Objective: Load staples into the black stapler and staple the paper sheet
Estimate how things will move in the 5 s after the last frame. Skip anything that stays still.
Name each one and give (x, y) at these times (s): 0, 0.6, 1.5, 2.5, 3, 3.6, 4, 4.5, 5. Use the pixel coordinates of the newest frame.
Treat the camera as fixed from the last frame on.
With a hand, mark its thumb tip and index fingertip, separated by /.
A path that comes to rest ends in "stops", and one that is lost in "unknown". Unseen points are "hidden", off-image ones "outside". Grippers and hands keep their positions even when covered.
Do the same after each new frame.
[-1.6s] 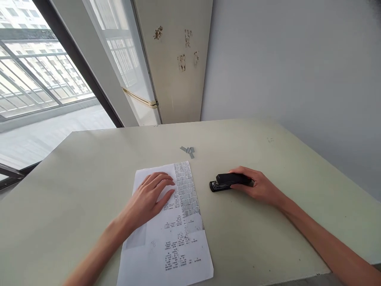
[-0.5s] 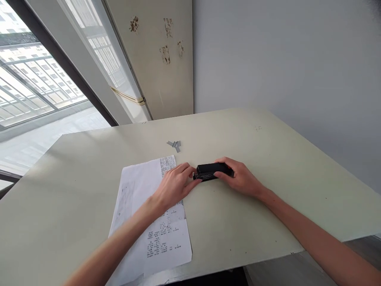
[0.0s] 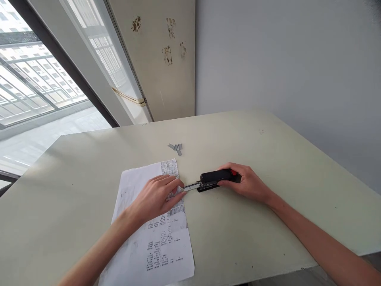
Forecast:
black stapler: (218, 179) (218, 179) (219, 179) (220, 178) (219, 179) (217, 180) (217, 180) (218, 186) (219, 193)
printed paper sheets: (151, 222) (151, 222) (151, 222) (151, 222) (151, 222) (151, 222) (151, 222) (151, 222) (158, 227)
strip of staples: (171, 146) (170, 149) (182, 186) (188, 187) (193, 186) (200, 187) hidden hidden hidden
left hand: (185, 192)/(180, 192) (170, 149)/(168, 151) (181, 188)/(186, 185) (185, 192)/(184, 189) (188, 185)/(185, 190) (198, 189)/(194, 185) (204, 185)/(195, 181) outside/(169, 237) outside/(174, 264)
right hand: (218, 181)/(219, 176) (218, 181)/(218, 176) (218, 181)/(219, 177) (218, 181)/(219, 177) (218, 181)/(219, 177) (217, 181)/(217, 178) (217, 182)/(218, 178) (218, 188)/(219, 183) (218, 197)/(220, 189)

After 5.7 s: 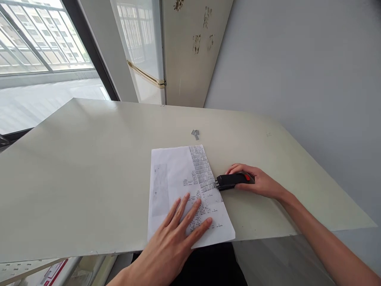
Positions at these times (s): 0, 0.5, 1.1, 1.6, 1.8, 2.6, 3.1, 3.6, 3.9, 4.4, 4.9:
black stapler: (235, 181) (229, 182) (223, 183) (225, 183) (224, 183) (215, 185) (212, 186) (210, 186) (210, 187) (235, 178) (215, 185)
left hand: (191, 241)/(216, 221) (200, 221)/(214, 197) (205, 219)/(216, 195) (208, 216)/(220, 193) (208, 216)/(220, 193) (199, 217)/(212, 195) stops
right hand: (234, 186)/(230, 179) (217, 159)/(210, 157) (210, 161)/(203, 158) (213, 159)/(205, 158) (212, 158)/(204, 158) (203, 161)/(196, 162) (200, 164)/(196, 164) (198, 164)/(194, 164) (199, 164)/(195, 164) (194, 172)/(190, 162) (209, 165)/(199, 159)

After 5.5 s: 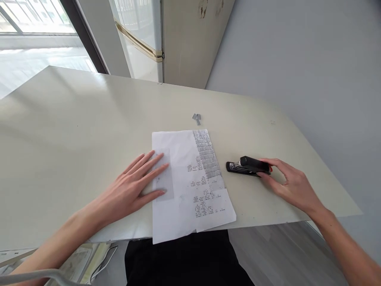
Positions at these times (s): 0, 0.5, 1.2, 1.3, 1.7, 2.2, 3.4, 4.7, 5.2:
black stapler: (249, 166) (260, 156) (277, 141) (259, 139) (204, 141) (199, 142) (192, 148) (199, 136) (205, 132)
printed paper sheets: (188, 181) (216, 183) (270, 156) stops
left hand: (162, 193)/(169, 163) (194, 192)/(203, 165) (246, 147)/(248, 137) (229, 145)/(232, 138) (176, 132)/(176, 136) (168, 126)/(169, 130) (153, 126)/(164, 126) (164, 131)/(167, 129) (179, 141)/(169, 123)

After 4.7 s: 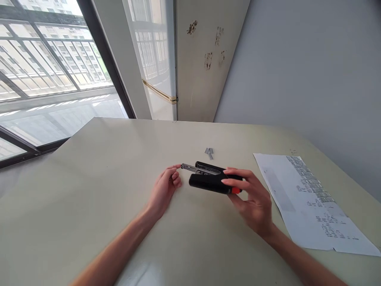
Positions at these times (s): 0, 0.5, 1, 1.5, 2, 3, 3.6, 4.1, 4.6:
black stapler: (213, 179) (219, 171) (203, 165) (175, 147) stops
printed paper sheets: (307, 200) (307, 200) (307, 200) (307, 200) (307, 200) (307, 200) (302, 194) (254, 224) (181, 228)
strip of staples: hidden (177, 176) (179, 179) (167, 173) (178, 176) (340, 183) (329, 179) stops
left hand: (178, 170)/(181, 167) (192, 180)/(183, 161) (190, 181)/(188, 166) (163, 165)/(174, 162) (173, 165)/(188, 163) (191, 169)/(203, 175) (195, 174)/(205, 180) (203, 187)/(208, 190) (186, 201)/(192, 182)
right hand: (229, 188)/(223, 184) (225, 180)/(227, 169) (206, 171)/(210, 162) (177, 152)/(182, 145) (185, 177)/(180, 164) (325, 176)/(326, 174) (293, 195)/(294, 182) (246, 224)/(250, 200) (228, 234)/(224, 205)

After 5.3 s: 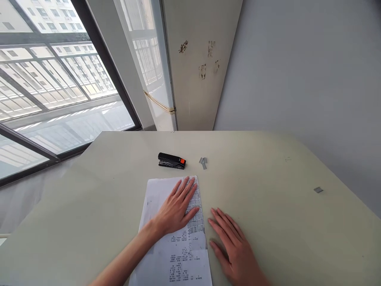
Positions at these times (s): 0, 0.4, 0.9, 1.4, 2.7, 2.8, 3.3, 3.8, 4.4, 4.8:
black stapler: (171, 161) (172, 161) (187, 163) (224, 192) stops
strip of staples: (205, 166) (205, 166) (205, 166) (205, 166) (205, 164) (204, 166) hidden hidden (180, 191) (172, 188)
left hand: (198, 209)/(200, 184) (198, 210)/(200, 184) (198, 214)/(197, 185) (194, 197)/(197, 176) (205, 168)/(207, 170) (206, 169)/(206, 171) (211, 194)/(208, 186) (204, 192)/(201, 192) (194, 191)/(191, 190) (178, 190)/(182, 182)
right hand: (215, 241)/(208, 219) (184, 168)/(178, 157) (183, 167)/(185, 163) (223, 195)/(218, 187) (238, 177)/(228, 176) (237, 178)/(228, 177) (235, 180)/(226, 180) (227, 193)/(223, 188) stops

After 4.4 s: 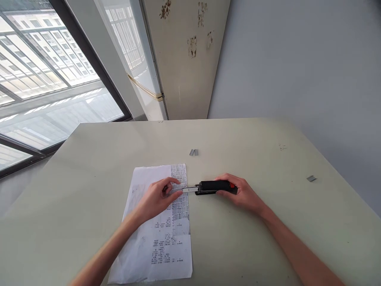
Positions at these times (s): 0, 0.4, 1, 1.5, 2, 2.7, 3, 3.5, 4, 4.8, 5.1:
strip of staples: (167, 190) (158, 187) (154, 192) (152, 191) (174, 189) (190, 189) (191, 190) (189, 191) (190, 193) hidden hidden
left hand: (181, 190)/(179, 187) (164, 189)/(169, 180) (162, 190)/(157, 194) (154, 193)/(155, 190) (174, 191)/(173, 190) (191, 191)/(188, 190) (193, 192)/(189, 190) (184, 195)/(188, 189) (182, 195)/(186, 194) (195, 196)/(190, 192) (165, 276)/(169, 227)

